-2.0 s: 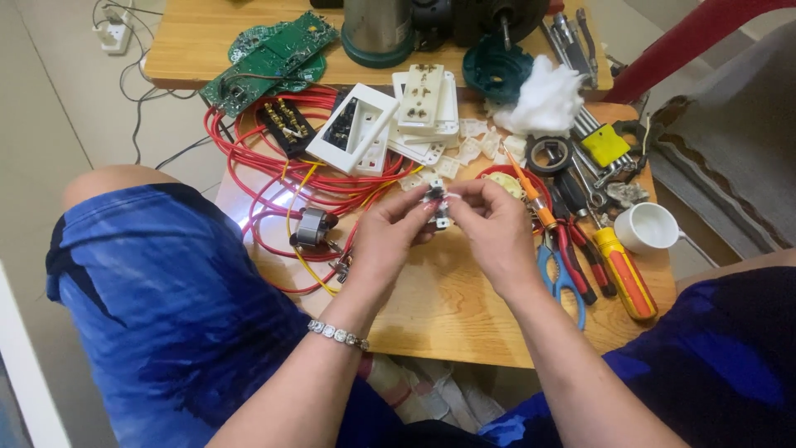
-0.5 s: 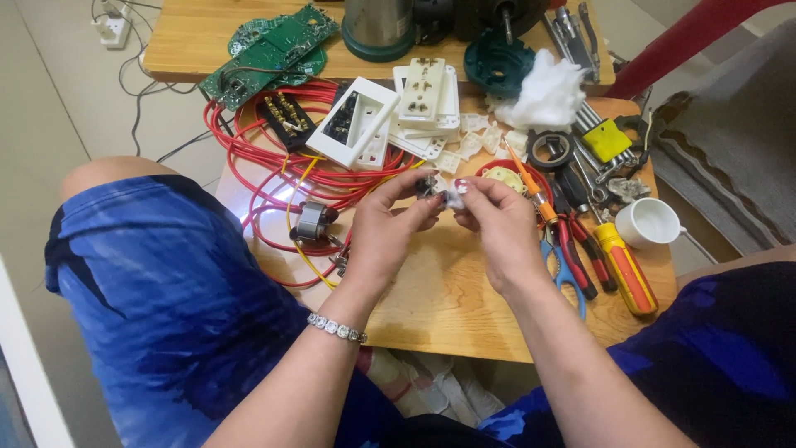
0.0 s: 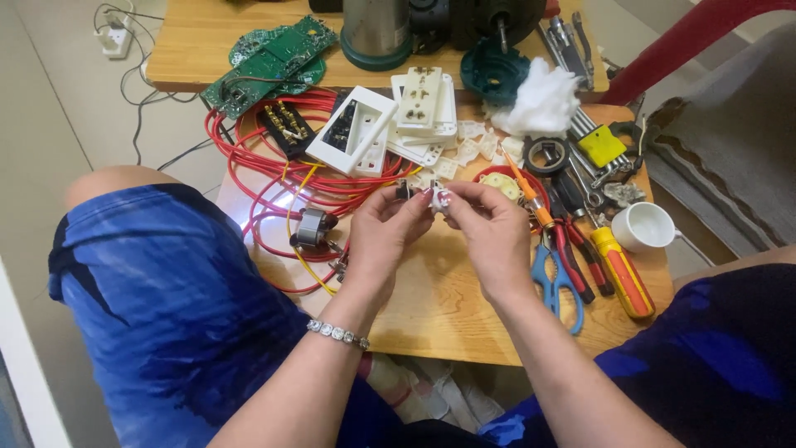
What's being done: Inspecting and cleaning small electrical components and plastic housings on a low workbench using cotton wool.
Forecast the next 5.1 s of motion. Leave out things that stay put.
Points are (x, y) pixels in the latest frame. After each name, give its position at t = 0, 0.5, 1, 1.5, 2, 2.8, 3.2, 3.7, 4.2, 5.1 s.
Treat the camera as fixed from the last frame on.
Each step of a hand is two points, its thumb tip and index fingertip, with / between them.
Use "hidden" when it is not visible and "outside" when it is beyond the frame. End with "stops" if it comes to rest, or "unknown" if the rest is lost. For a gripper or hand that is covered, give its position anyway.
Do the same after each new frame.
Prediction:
small black-and-white electrical switch: (417, 189) (426, 193) (427, 194) (438, 199) (427, 188) (435, 195) (432, 191) (428, 190) (426, 187) (430, 198)
small tuft of white cotton wool: (440, 199) (442, 196) (443, 193) (453, 202) (456, 196) (450, 200) (449, 196) (449, 194) (437, 196) (439, 191)
left hand: (426, 193)/(415, 189) (443, 208)/(423, 191) (448, 210)/(431, 192) (452, 219)/(441, 191) (427, 192)/(423, 186) (454, 211)/(436, 192) (448, 204)/(429, 190) (425, 192)/(417, 175) (416, 184)/(419, 173) (413, 187)/(428, 193)

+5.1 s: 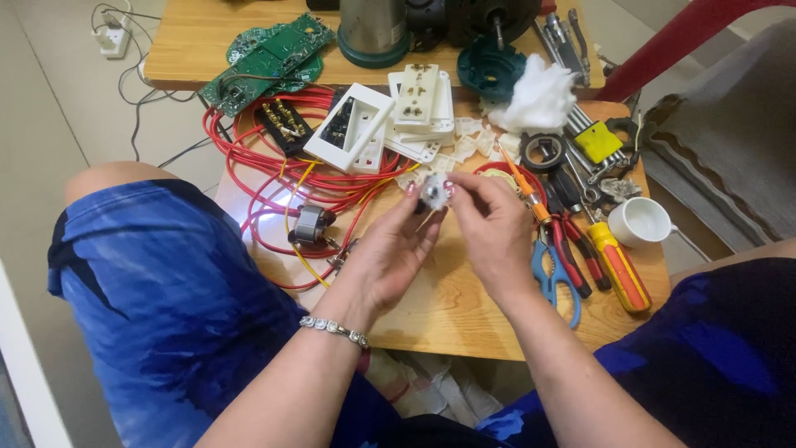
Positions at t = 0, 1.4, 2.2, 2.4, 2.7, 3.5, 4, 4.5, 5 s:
small black-and-white electrical switch: (429, 195) (433, 198) (423, 188) (421, 187) (419, 185) (435, 201) (434, 204) (427, 197) (412, 186)
small tuft of white cotton wool: (438, 188) (445, 192) (421, 206) (421, 208) (445, 192) (445, 193) (440, 196) (437, 197) (433, 195)
left hand: (411, 184)/(427, 190) (419, 188)/(435, 191) (406, 184)/(424, 187) (402, 184)/(419, 190) (395, 178)/(413, 183) (425, 196)/(431, 202) (434, 203)/(433, 200) (416, 196)/(420, 192) (401, 184)/(409, 184)
right hand: (454, 193)/(449, 179) (460, 186)/(455, 176) (428, 205)/(426, 194) (428, 206)/(425, 195) (465, 188)/(456, 179) (458, 188)/(452, 182) (454, 195)/(440, 182) (450, 198)/(436, 186) (448, 199)/(438, 187)

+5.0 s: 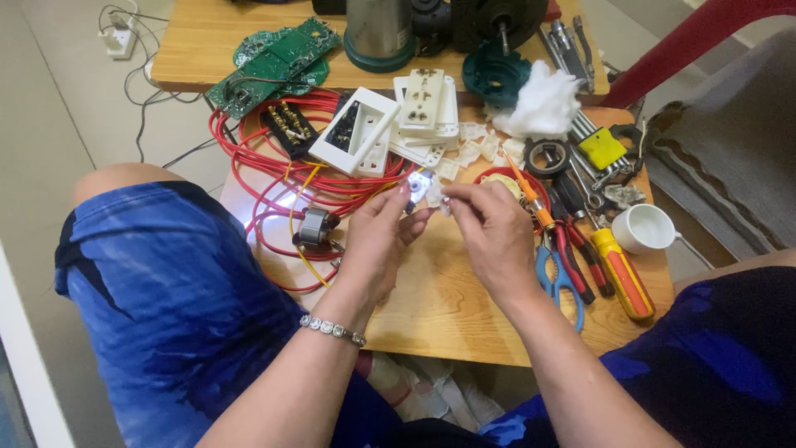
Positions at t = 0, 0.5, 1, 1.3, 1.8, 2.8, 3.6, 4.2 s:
small black-and-white electrical switch: (417, 189) (432, 187) (430, 190) (438, 193) (436, 194) (439, 200) (429, 198) (436, 197)
small tuft of white cotton wool: (438, 198) (442, 199) (438, 205) (445, 206) (444, 208) (435, 226) (430, 212) (437, 216)
left hand: (406, 186)/(413, 187) (433, 197)/(423, 199) (427, 198)/(424, 196) (434, 203)/(430, 200) (429, 197)/(427, 198) (432, 197)/(432, 189) (417, 189)/(421, 186) (427, 201)/(433, 185)
right hand: (453, 202)/(443, 190) (450, 198)/(450, 189) (442, 206)/(442, 198) (450, 198)/(449, 193) (446, 202)/(443, 195) (440, 216)/(435, 211) (436, 216)/(432, 202) (444, 220)/(439, 214)

